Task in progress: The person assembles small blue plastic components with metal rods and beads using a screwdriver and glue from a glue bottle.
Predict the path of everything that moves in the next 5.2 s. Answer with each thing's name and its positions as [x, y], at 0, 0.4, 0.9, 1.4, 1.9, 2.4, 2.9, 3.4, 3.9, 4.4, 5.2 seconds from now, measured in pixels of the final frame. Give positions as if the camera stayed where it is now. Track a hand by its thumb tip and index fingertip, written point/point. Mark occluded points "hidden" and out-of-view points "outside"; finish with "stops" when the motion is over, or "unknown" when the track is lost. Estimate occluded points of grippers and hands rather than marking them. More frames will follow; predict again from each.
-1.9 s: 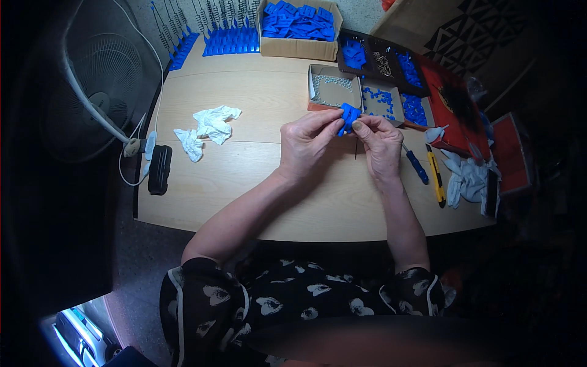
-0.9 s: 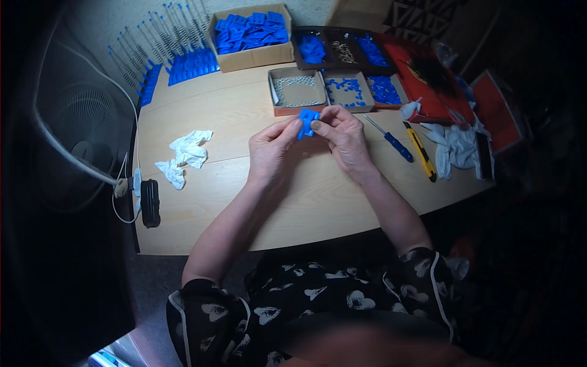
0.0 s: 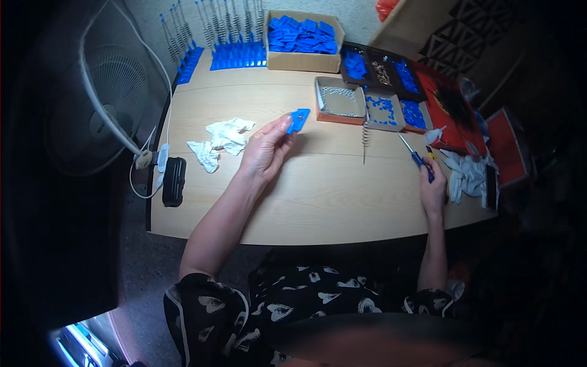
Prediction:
blue plastic base with pivot: [298, 120] [306, 124] [308, 126] [309, 126] [308, 124] [309, 123] [304, 123] [296, 120] [290, 119] [296, 123] [294, 122]
blue-handled screwdriver: [416, 158] [362, 146] [350, 150] [350, 150] [351, 146] [349, 144] [346, 143] [340, 135] [337, 126] [339, 134] [338, 131]
left hand: [283, 119]/[289, 115] [292, 122]/[298, 120] [295, 122]/[302, 121] [298, 124]/[303, 121] [298, 123]/[301, 119] [299, 123]/[300, 119] [296, 122]/[297, 117] [288, 120]/[290, 114] [283, 119]/[284, 113] [287, 122]/[288, 117] [286, 121]/[288, 117]
right hand: [421, 167]/[424, 158] [372, 160]/[378, 144] [359, 164]/[364, 150] [361, 164]/[365, 149] [367, 164]/[370, 148] [367, 157]/[373, 140] [366, 154]/[370, 137] [365, 144]/[365, 132] [357, 130]/[361, 116] [355, 144]/[360, 126] [357, 140]/[360, 125]

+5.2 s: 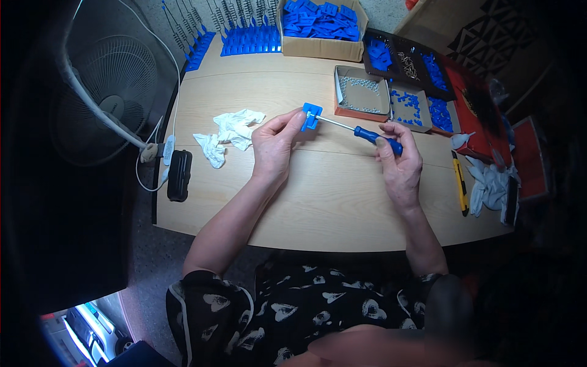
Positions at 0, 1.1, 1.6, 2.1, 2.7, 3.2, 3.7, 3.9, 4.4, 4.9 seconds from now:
left hand: [302, 115]/[304, 110] [300, 115]/[302, 109] [301, 116]/[302, 110] [303, 114]/[304, 107] [312, 119]/[311, 109] stops
right hand: [379, 142]/[384, 125] [378, 138]/[383, 120] [373, 142]/[376, 125] [378, 139]/[380, 120] [384, 137]/[387, 120] [385, 137]/[386, 124] [381, 145]/[380, 137] [379, 146]/[378, 138] [375, 149]/[377, 142] [375, 148]/[374, 145]

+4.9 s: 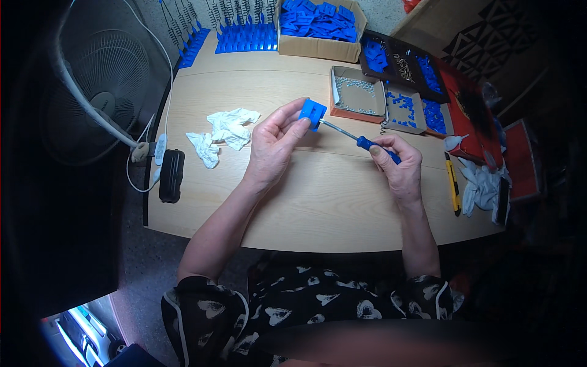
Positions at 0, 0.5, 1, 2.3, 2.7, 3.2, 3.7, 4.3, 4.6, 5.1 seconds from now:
blue plastic base with pivot: [313, 114] [312, 114] [292, 105] [341, 147] [340, 146] [339, 139] [330, 133] [332, 136] [337, 142] [336, 146]
blue-handled screwdriver: [361, 141] [366, 140] [382, 149] [429, 171] [429, 171] [437, 169] [414, 172] [385, 181] [395, 184] [394, 188]
left hand: [307, 122]/[304, 101] [304, 120]/[301, 100] [287, 111]/[282, 94] [338, 155]/[338, 134] [339, 156]/[340, 135] [334, 145]/[336, 121] [323, 140]/[327, 121] [326, 144]/[331, 120] [331, 154]/[333, 117] [330, 159]/[335, 123]
right hand: [372, 148]/[370, 145] [373, 144]/[373, 142] [388, 154]/[384, 150] [346, 163]/[348, 144] [347, 145]/[349, 140] [435, 173]/[442, 166] [422, 184]/[421, 173] [394, 188]/[394, 173] [406, 181]/[393, 177] [396, 187]/[385, 185]

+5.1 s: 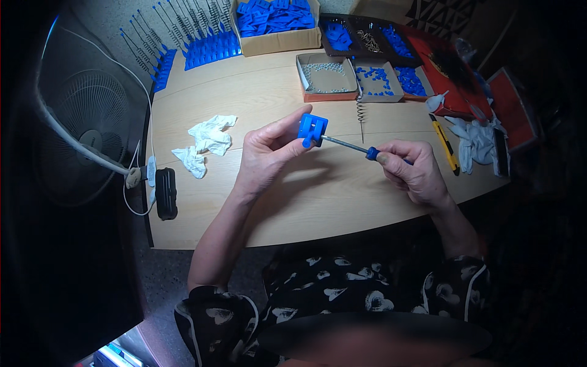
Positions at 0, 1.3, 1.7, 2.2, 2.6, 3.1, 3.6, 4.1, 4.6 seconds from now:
blue plastic base with pivot: [313, 129] [309, 129] [310, 130] [310, 131] [297, 122] [318, 133] stops
blue-handled screwdriver: [371, 153] [364, 147] [367, 147] [366, 147] [410, 125] [414, 128] stops
right hand: [381, 156]/[371, 158] [372, 153]/[372, 146] [373, 158]/[374, 150] [373, 157]/[372, 150] [411, 134]/[413, 129] [356, 137]/[359, 117] [324, 125]/[324, 118] [325, 130]/[324, 122] [324, 123]/[325, 116]

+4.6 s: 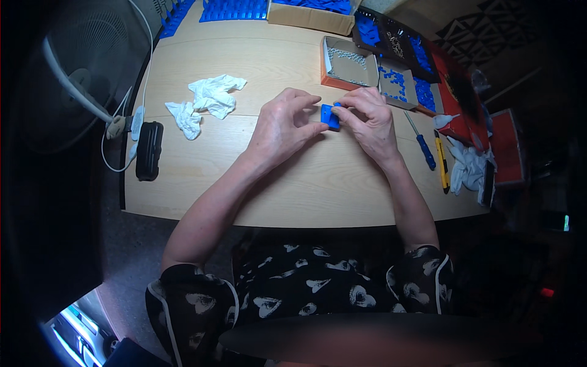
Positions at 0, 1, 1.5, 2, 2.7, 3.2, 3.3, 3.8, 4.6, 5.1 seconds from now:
coiled metal rod with blue tip: [374, 107] [374, 107] [374, 107] [374, 107] [374, 107] [374, 107] [374, 107] [374, 107] [377, 102] [398, 110]
left hand: [322, 127]/[318, 99] [327, 118]/[328, 111] [329, 118]/[328, 112] [326, 119]/[328, 111] [326, 121]/[328, 110] [328, 125]/[328, 108] [328, 124]/[328, 108] [347, 146]/[345, 133] [339, 138]/[345, 133] [343, 147]/[347, 140]
right hand: [339, 111]/[342, 104] [335, 114]/[334, 110] [334, 114]/[335, 110] [347, 113]/[349, 106] [444, 125]/[443, 124] [416, 97]/[417, 96] [417, 95]/[418, 94] [361, 141]/[353, 131] [370, 108]/[373, 107] [397, 112]/[389, 103]

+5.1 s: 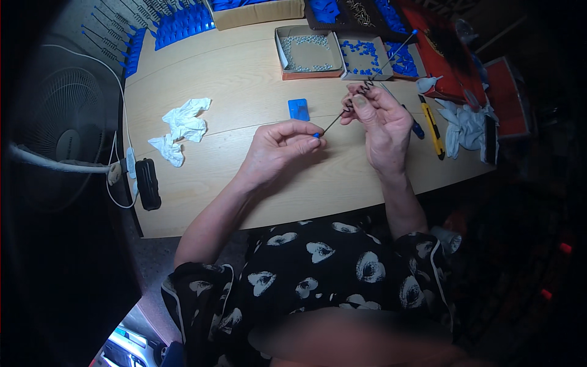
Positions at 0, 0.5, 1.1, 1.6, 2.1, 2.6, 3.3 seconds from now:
coiled metal rod with blue tip: [359, 96] [346, 97] [338, 104] [324, 106] [334, 100] [342, 85] [343, 90]
small blue plastic cone: [317, 136] [315, 136] [314, 137] [316, 134] [327, 131] [346, 113] [344, 114]
left hand: [313, 142]/[319, 132] [312, 143]/[317, 133] [311, 144]/[314, 135] [312, 139]/[314, 131] [300, 128]/[308, 123] [290, 125]/[285, 98] [293, 123]/[291, 98]
right hand: [359, 98]/[352, 88] [346, 102]/[339, 88] [340, 107]/[334, 92] [324, 112]/[318, 105] [337, 100]/[332, 96] [343, 87]/[343, 85] [394, 89]/[397, 88]

